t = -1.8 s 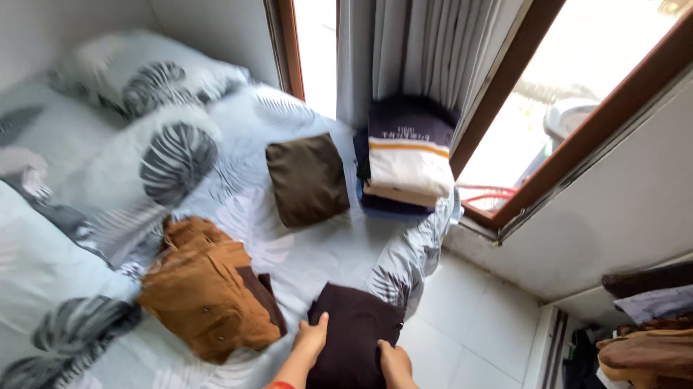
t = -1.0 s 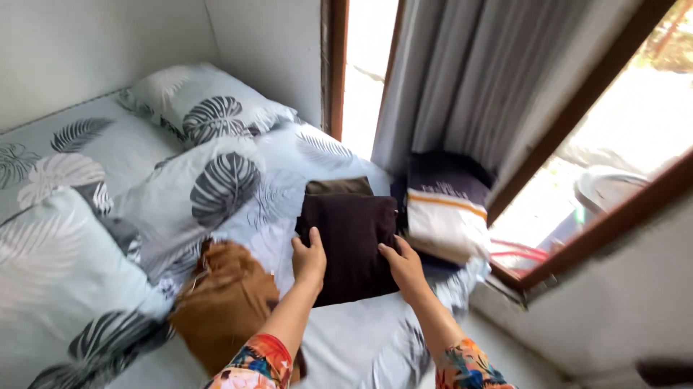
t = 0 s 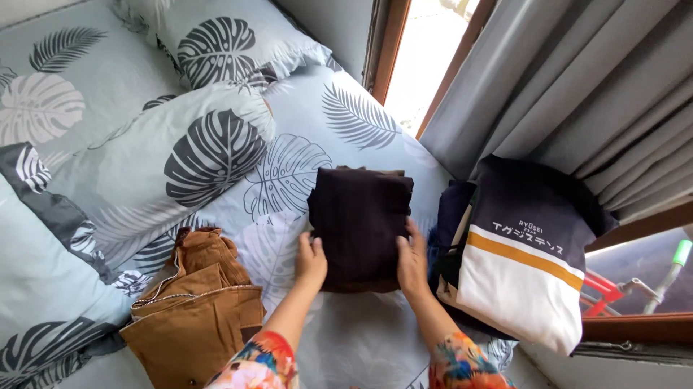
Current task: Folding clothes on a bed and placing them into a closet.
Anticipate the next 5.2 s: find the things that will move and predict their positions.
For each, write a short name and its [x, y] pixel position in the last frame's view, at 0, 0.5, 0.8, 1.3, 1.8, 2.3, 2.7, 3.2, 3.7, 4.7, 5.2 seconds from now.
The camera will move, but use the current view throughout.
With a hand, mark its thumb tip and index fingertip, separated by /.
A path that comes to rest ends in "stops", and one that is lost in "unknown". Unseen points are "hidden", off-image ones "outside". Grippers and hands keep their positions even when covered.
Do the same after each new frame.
brown zip jacket: [197, 313] [197, 313] [197, 313] [210, 320] [217, 321] [217, 375] outside outside stops
left hand: [316, 241]/[308, 234] [327, 285]/[319, 269] [306, 275]/[310, 266] [252, 316]/[216, 281] [163, 365]/[153, 350] outside outside outside [207, 385]/[204, 387] outside outside
right hand: [401, 242]/[409, 224] [396, 284]/[406, 279] [412, 284]/[412, 281] [387, 353]/[396, 321] outside/[355, 387] outside outside outside outside outside outside

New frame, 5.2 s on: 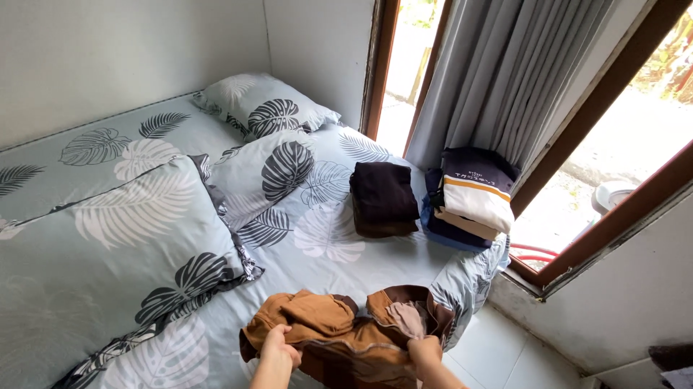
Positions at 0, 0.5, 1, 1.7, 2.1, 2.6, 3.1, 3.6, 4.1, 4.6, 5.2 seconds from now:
brown zip jacket: [346, 333] [339, 333] [342, 328] [346, 325] [353, 322] [349, 329] [352, 324] [355, 285] [349, 295] [353, 289] [350, 268]
left hand: [292, 325]/[299, 330] [257, 293]/[262, 292] [292, 298]/[271, 287] [315, 331]/[289, 313] [302, 326]/[285, 319] [282, 339]/[273, 337] [278, 332]/[283, 324] [289, 264]/[282, 249] [265, 330]/[255, 329] [275, 306]/[267, 300] [247, 192]/[251, 197]
right hand: [413, 342]/[419, 336] [442, 259]/[439, 252] [421, 312]/[417, 318] [415, 363]/[415, 362] [450, 290]/[445, 287] [425, 381]/[427, 371] [426, 346]/[432, 344] [462, 281]/[453, 277] [445, 300]/[448, 300] [449, 264]/[448, 272] [499, 209]/[494, 214]

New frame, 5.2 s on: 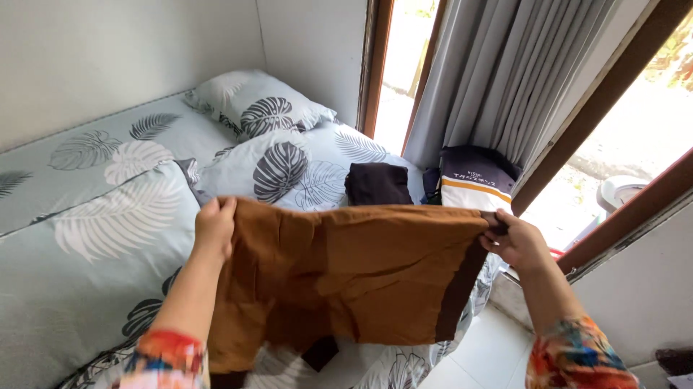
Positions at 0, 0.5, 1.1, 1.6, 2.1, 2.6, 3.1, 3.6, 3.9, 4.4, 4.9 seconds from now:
brown zip jacket: [341, 276] [328, 125] [323, 289] [323, 300] [322, 303] [324, 303] [326, 288] [329, 287] [330, 276] [324, 297] [322, 305]
left hand: [232, 198]/[237, 203] outside [223, 332]/[218, 335] outside [273, 347]/[266, 319] [302, 337]/[295, 312] [307, 282]/[304, 272] [289, 269]/[276, 266] [275, 253]/[251, 241] [261, 251]/[247, 249] [219, 259]/[217, 251]
right hand: [497, 211]/[492, 216] [558, 76]/[538, 70] [433, 305]/[433, 312] [441, 352]/[439, 359] [407, 348]/[415, 330] [377, 334]/[379, 309] [358, 289]/[357, 262] [371, 273]/[377, 259] [358, 209]/[357, 200] [363, 262]/[366, 262] [409, 243]/[406, 235]

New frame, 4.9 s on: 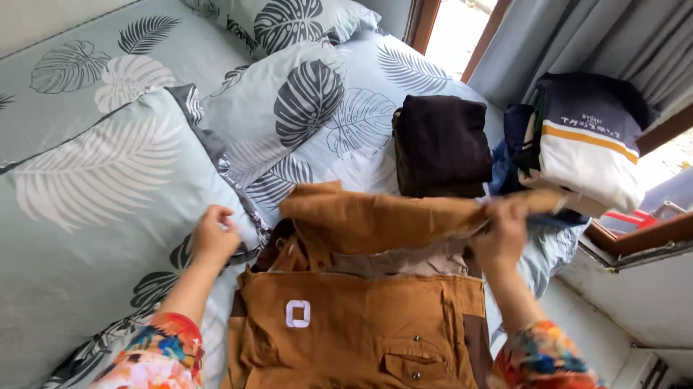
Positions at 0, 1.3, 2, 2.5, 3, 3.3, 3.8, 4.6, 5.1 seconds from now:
left hand: [234, 223]/[232, 213] [238, 261]/[230, 252] [242, 241]/[249, 237] [244, 248]/[243, 242] [274, 266]/[274, 264] [277, 292]/[273, 279] [271, 269]/[247, 259] [275, 206]/[275, 201] [302, 230]/[283, 211]
right hand: [485, 221]/[482, 210] [465, 287]/[466, 290] [479, 259]/[490, 262] [474, 259]/[496, 260] [494, 269]/[491, 273] [470, 314]/[478, 304] [486, 309]/[488, 310] [489, 248]/[500, 247] [463, 228]/[483, 225]

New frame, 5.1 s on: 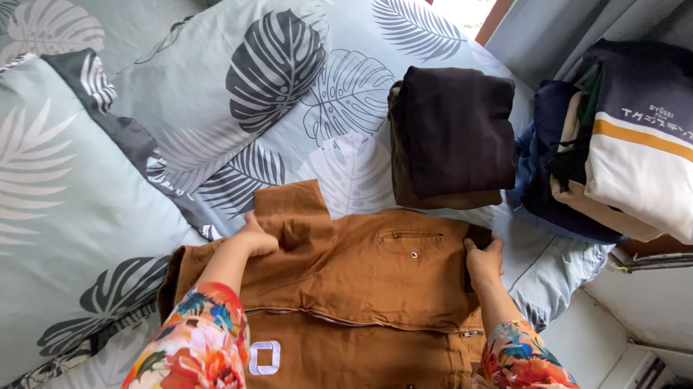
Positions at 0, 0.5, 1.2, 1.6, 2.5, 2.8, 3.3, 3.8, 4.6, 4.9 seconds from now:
brown zip jacket: [341, 305] [342, 306] [339, 327] [335, 342] [342, 335] [359, 318] [358, 315] [350, 325] [355, 332] [353, 325]
left hand: [271, 238]/[248, 213] [254, 198]/[244, 204] [215, 265]/[227, 261] [175, 312]/[185, 292] [226, 245]/[221, 256] [223, 239]/[229, 247] [263, 254]/[259, 232] [271, 283]/[271, 257] [251, 240]/[262, 253] [267, 248]/[265, 242]
right hand: [466, 239]/[490, 234] [472, 230]/[478, 227] [494, 279]/[496, 260] [501, 309]/[494, 293] [496, 276]/[502, 286] [529, 238]/[532, 250] [449, 269]/[459, 247] [292, 305]/[321, 281] [433, 284]/[446, 262] [504, 267]/[512, 256]

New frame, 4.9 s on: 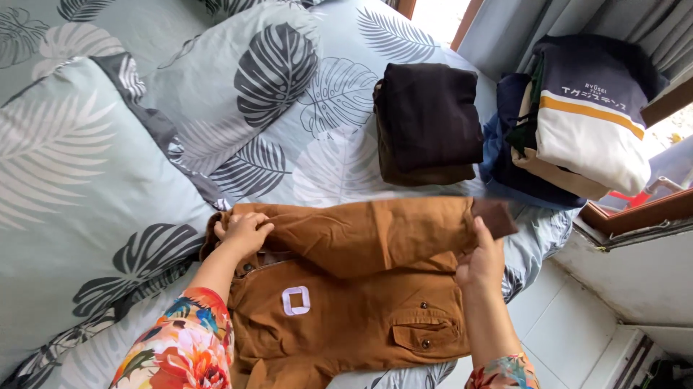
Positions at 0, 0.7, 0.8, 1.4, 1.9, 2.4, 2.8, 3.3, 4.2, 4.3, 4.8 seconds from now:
brown zip jacket: [352, 286] [356, 276] [357, 279] [354, 280] [358, 285] [352, 290] [350, 313] [340, 359] [358, 293] [360, 289] [347, 262]
left hand: [274, 227]/[271, 224] [369, 243]/[365, 217] [370, 247]/[366, 218] [312, 233]/[295, 209] [301, 331]/[284, 294] outside/[261, 370] [280, 340]/[274, 328] [313, 364]/[313, 320] [274, 323]/[272, 308] [268, 289]/[267, 277] [236, 230]/[247, 234]
right hand: [478, 221]/[486, 213] [405, 231]/[420, 207] [389, 238]/[400, 211] [428, 236]/[443, 216] [431, 278]/[441, 248] [421, 372]/[429, 336] [404, 345]/[413, 304] [380, 347]/[387, 296] [391, 323]/[396, 272] [385, 346]/[386, 283] [469, 301]/[464, 289]

